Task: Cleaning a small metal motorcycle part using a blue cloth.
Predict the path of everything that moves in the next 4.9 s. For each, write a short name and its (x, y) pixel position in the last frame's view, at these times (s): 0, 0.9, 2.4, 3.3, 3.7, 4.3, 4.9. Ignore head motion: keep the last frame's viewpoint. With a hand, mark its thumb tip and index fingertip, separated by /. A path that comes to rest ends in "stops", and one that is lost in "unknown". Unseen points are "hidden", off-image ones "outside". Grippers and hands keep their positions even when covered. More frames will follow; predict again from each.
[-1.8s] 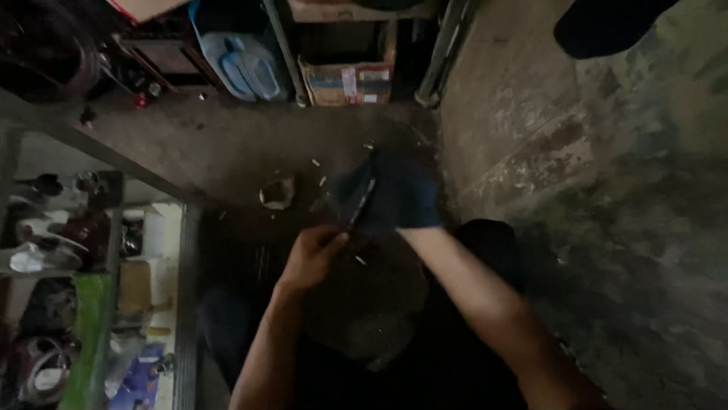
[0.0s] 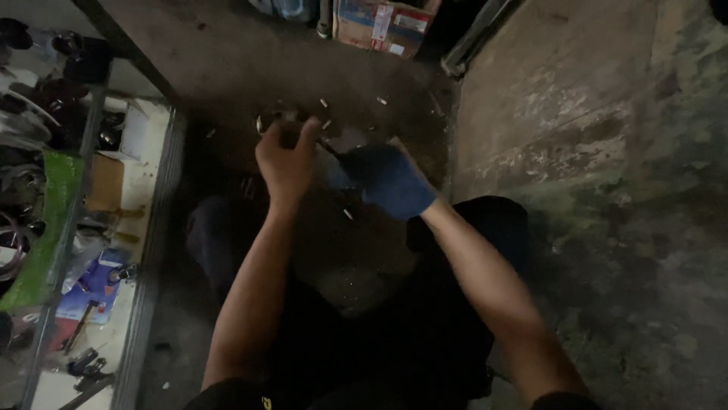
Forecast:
blue cloth: (384, 180) (402, 211) (398, 199) (407, 199) (409, 194) (385, 214) (398, 195)
slim metal shaft: (328, 148) (385, 177) (377, 193) (374, 189) (397, 170) (334, 203) (345, 192)
left hand: (313, 121)/(306, 127) (380, 135)/(378, 137) (380, 151)/(385, 149) (381, 177)/(367, 168) (380, 192)/(372, 188) (332, 200)/(333, 186) (334, 189)/(330, 180)
right hand: (364, 184)/(350, 161) (396, 221)/(394, 203) (383, 217)/(384, 203) (379, 190)/(386, 178) (385, 182)/(399, 162) (372, 195)/(370, 186) (374, 185)/(383, 159)

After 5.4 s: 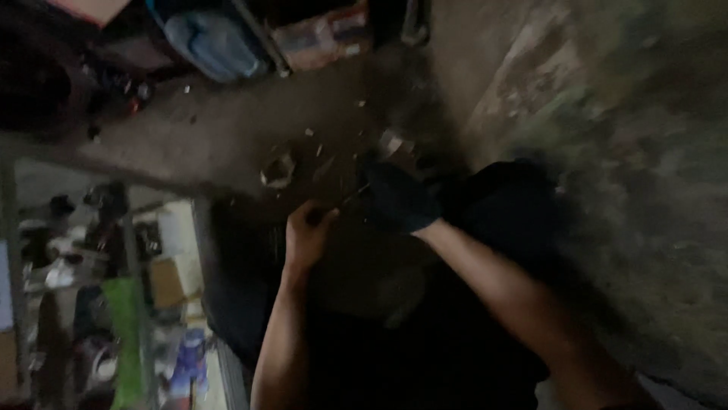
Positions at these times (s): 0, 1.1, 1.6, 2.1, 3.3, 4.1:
blue cloth: (398, 198) (438, 176) (402, 185) (372, 204) (370, 225) (388, 213)
slim metal shaft: (349, 198) (426, 162) (391, 172) hidden hidden hidden
left hand: (332, 210)/(328, 208) (407, 178)/(415, 187) (387, 203)/(391, 197) (316, 212)/(318, 222) (304, 214)/(299, 218) (299, 215)/(283, 208)
right hand: (399, 175)/(388, 165) (412, 163)/(404, 162) (383, 157)/(374, 177) (342, 207)/(334, 194) (353, 223)/(337, 213) (374, 216)/(376, 220)

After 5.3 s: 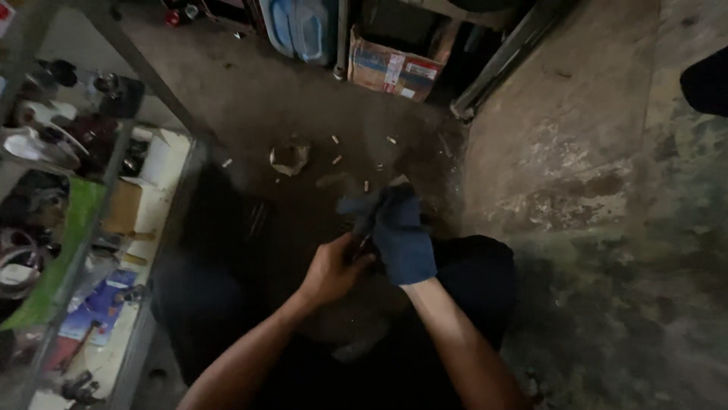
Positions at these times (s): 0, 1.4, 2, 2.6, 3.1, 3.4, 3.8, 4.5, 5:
blue cloth: (397, 233) (392, 244) (404, 234) (386, 243) (405, 242) (391, 248) (399, 244) (405, 255) (405, 244)
slim metal shaft: (369, 230) (361, 242) (371, 224) (369, 207) (382, 218) (393, 227) (385, 224) (396, 229) (385, 232)
left hand: (369, 256)/(362, 242) (357, 254)/(354, 257) (356, 245)/(354, 253) (359, 245)/(354, 254) unknown
right hand: (381, 228)/(382, 211) (368, 245)/(364, 229) (376, 228)/(379, 212) (370, 231)/(368, 231) (298, 256)/(290, 242) (287, 283)/(278, 269) (354, 318)/(347, 304) (277, 303)/(267, 284) (384, 246)/(388, 226)

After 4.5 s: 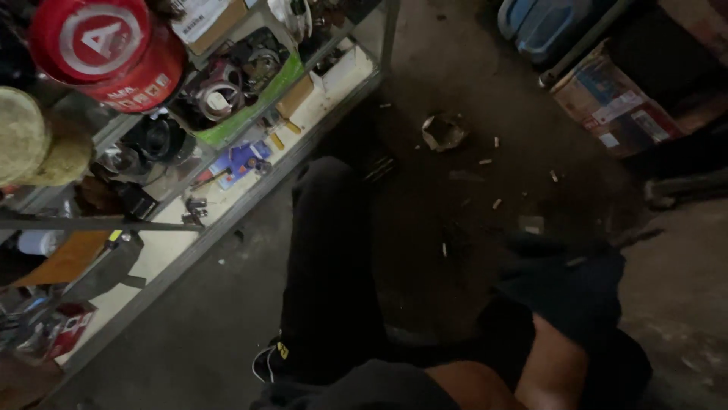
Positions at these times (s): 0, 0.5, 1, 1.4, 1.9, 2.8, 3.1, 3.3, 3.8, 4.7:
blue cloth: (565, 290) (562, 281) (551, 292) (537, 288) (574, 282) (587, 291) (580, 283) (577, 283) (537, 283) (531, 285)
slim metal shaft: (576, 262) (549, 256) (571, 253) (556, 242) (561, 259) (558, 259) (557, 254) (552, 248) (511, 220) (518, 211)
left hand: (664, 346)/(654, 313) (621, 365)/(638, 351) (552, 273)/(537, 265) (539, 269)/(519, 256) (533, 271)/(517, 275) (525, 257)/(511, 279) (529, 261)/(503, 270) (521, 243)/(495, 253) (524, 234)/(529, 213) (520, 223)/(528, 221)
right hand: (411, 242)/(415, 222) (539, 267)/(558, 253) (530, 280)/(535, 272) (523, 272)/(524, 265) (550, 267)/(541, 239) (580, 262)/(593, 253) (587, 246)/(583, 258) (575, 254)/(580, 253) (570, 274)/(546, 255) (549, 257)/(528, 246)

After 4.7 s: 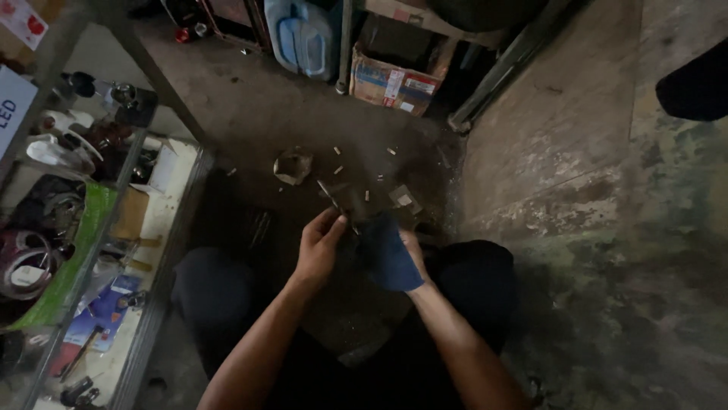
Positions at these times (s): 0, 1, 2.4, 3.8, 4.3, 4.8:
blue cloth: (388, 254) (408, 247) (392, 247) (393, 252) (383, 260) (377, 263)
slim metal shaft: (338, 207) (369, 233) (362, 219) (376, 233) (362, 248) (347, 233)
left hand: (344, 217)/(351, 210) (352, 243)/(363, 226) (357, 238)/(361, 228) (371, 252)/(370, 244) (357, 234)/(355, 221) (340, 224)/(338, 221)
right hand: (385, 225)/(367, 227) (395, 241)/(386, 223) (397, 224)/(377, 217) (388, 230)/(382, 233) (387, 236)/(366, 241) (370, 248)/(357, 250)

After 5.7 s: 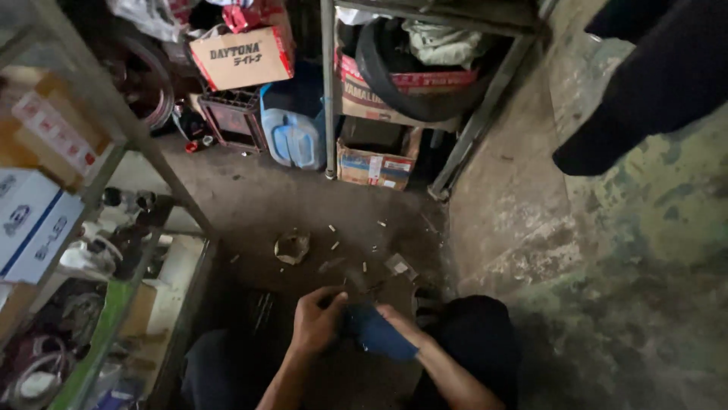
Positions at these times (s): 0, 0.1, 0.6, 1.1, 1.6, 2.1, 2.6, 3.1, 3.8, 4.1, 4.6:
blue cloth: (379, 331) (382, 329) (382, 332) (382, 333) (381, 335) (381, 334) (381, 335) (387, 316) (376, 318) (384, 313) (385, 315)
slim metal shaft: hidden hidden hidden hidden hidden hidden hidden hidden (365, 281) (377, 274) (378, 275)
left hand: (346, 299)/(344, 294) (344, 294)/(343, 289) (340, 289)/(338, 285) (333, 288)/(331, 286) (332, 288)/(330, 284) (320, 278)/(312, 277) (324, 282)/(315, 279) (327, 292)/(326, 297) (366, 307)/(362, 318) (375, 310)/(369, 315) (376, 311)/(373, 323)
right hand: (369, 315)/(365, 323) (367, 316)/(370, 322) (371, 316)/(371, 325) (368, 310)/(367, 317) (366, 317)/(362, 320) (369, 317)/(378, 325) (370, 318)/(371, 327) (403, 287)/(385, 293) (373, 302)/(370, 303) (380, 296)/(375, 302) (383, 298)/(380, 306)

